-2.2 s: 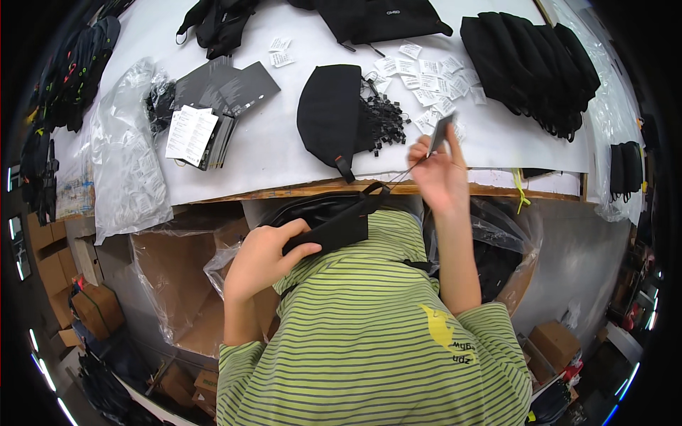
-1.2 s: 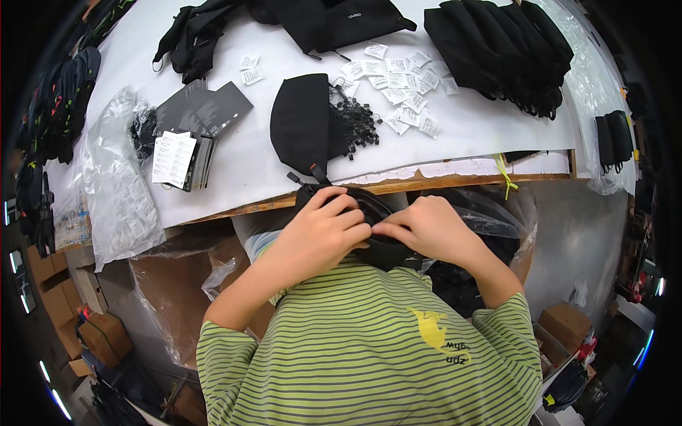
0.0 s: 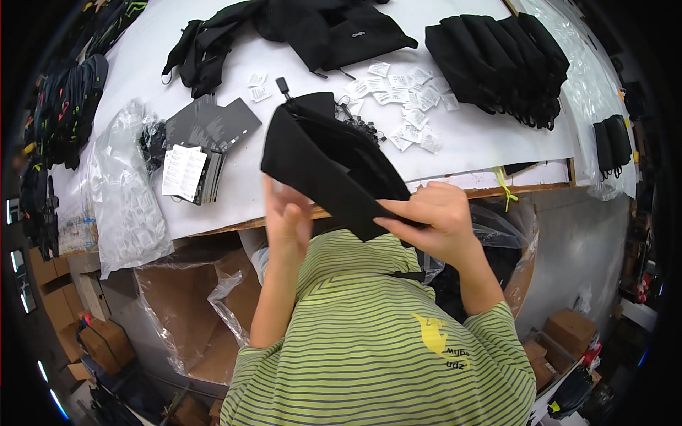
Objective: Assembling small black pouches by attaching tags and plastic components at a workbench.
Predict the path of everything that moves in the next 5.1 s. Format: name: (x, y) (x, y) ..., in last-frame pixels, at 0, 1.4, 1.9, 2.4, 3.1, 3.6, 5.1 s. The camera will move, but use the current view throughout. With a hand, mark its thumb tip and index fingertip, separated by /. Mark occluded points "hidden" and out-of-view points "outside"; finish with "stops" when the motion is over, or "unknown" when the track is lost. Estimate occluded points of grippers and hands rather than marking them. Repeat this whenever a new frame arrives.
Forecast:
black zip pouch: (332, 170) (306, 209) (318, 227) (287, 202) (319, 229) (328, 235) (535, 40)
left hand: (298, 200)/(280, 159) (309, 171)/(324, 167) (329, 193)/(336, 178) (289, 166)/(306, 160) (291, 212)/(255, 172) (301, 220)/(299, 208) (201, 185)/(187, 169)
right hand: (382, 222)/(381, 206) (353, 232)/(352, 222) (377, 160)/(382, 154) (336, 264)/(333, 255) (372, 226)/(366, 193) (395, 228)/(382, 209) (495, 55)/(495, 39)

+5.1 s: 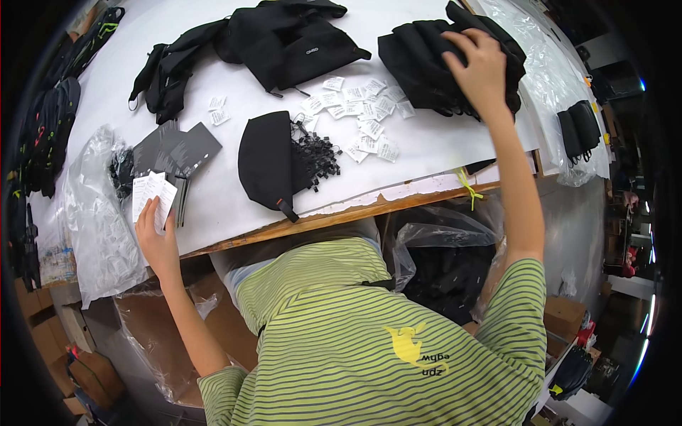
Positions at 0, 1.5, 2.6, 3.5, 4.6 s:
black zip pouch: (485, 34) (473, 27) stops
black hang tag with white label: (158, 199) (239, 212) (273, 220) (289, 197) (288, 211)
black string tag fastener: hidden hidden (349, 148) (321, 182) (313, 192)
left hand: (168, 212)/(154, 197) (246, 222)/(237, 205) (278, 212)/(276, 195) (314, 204)/(309, 196) (305, 213)/(303, 192)
right hand: (446, 56)/(445, 40) (350, 160)/(356, 155) (368, 149)/(374, 149) (325, 185)/(329, 190) (312, 200)/(318, 197)

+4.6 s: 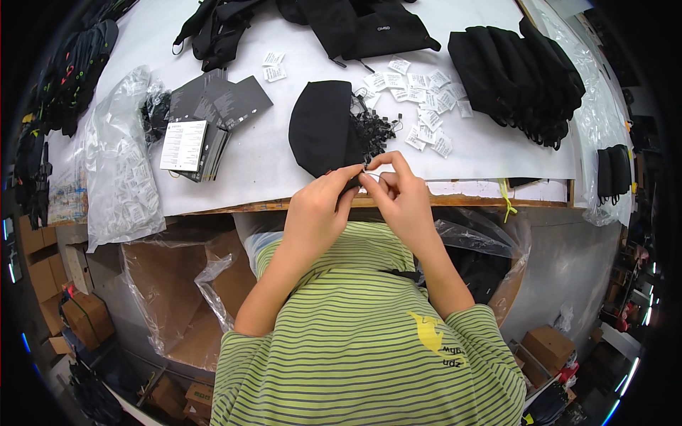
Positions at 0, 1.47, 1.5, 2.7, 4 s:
black zip pouch: (322, 127) (322, 127) (322, 127) (322, 127) (327, 192)
black hang tag with white label: (347, 185) (346, 221) (345, 221) (335, 185) hidden
black string tag fastener: (368, 170) (327, 196) (327, 197) (342, 198) hidden
left hand: (355, 190)/(359, 168) (318, 203)/(314, 195) (319, 203)/(315, 197) (337, 206)/(334, 207) (307, 195)/(315, 190)
right hand: (365, 179)/(370, 177) (338, 201)/(336, 195) (337, 202)/(335, 196) (347, 199)/(346, 200) (346, 184)/(339, 161)

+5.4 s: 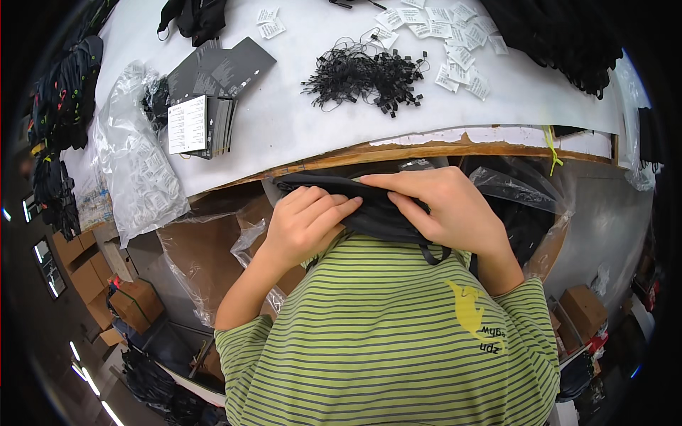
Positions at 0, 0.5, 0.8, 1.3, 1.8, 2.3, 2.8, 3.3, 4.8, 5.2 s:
black zip pouch: (360, 209) (358, 204) (348, 214) (345, 197) (328, 194) (352, 189) (375, 181) (418, 195) (368, 110) (390, 140)
black hang tag with white label: hidden hidden hidden hidden (457, 130) (434, 93) (412, 128) hidden hidden hidden
black string tag fastener: hidden hidden hidden (392, 180) (398, 136) hidden hidden hidden hidden hidden
left hand: (337, 222)/(353, 201) (334, 228)/(356, 209) (350, 243)/(381, 210) (340, 227)/(354, 200) (314, 220)/(317, 200) (340, 224)/(337, 206) (364, 206)/(361, 189) (422, 172)/(420, 161) (355, 116)/(357, 94) (389, 146)/(385, 118)
right hand: (398, 200)/(372, 179) (398, 192)/(374, 172) (380, 192)/(356, 177) (398, 196)/(388, 158) (458, 145)/(452, 130) (438, 91)/(420, 96) (420, 131)/(427, 137) (428, 214)/(441, 200) (430, 149)/(426, 143) (450, 112)/(431, 96)

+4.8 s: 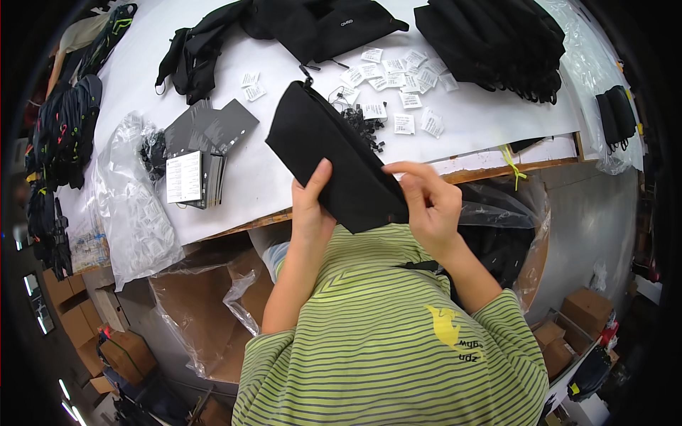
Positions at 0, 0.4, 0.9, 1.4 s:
black zip pouch: (336, 160) (356, 183) (360, 195) (340, 180)
left hand: (325, 165)/(327, 147) (355, 187)/(351, 165) (361, 186)/(360, 169) (324, 157)/(343, 158)
right hand: (388, 185)/(385, 180) (402, 150)/(386, 140) (405, 151)/(410, 148) (373, 205)/(377, 201)

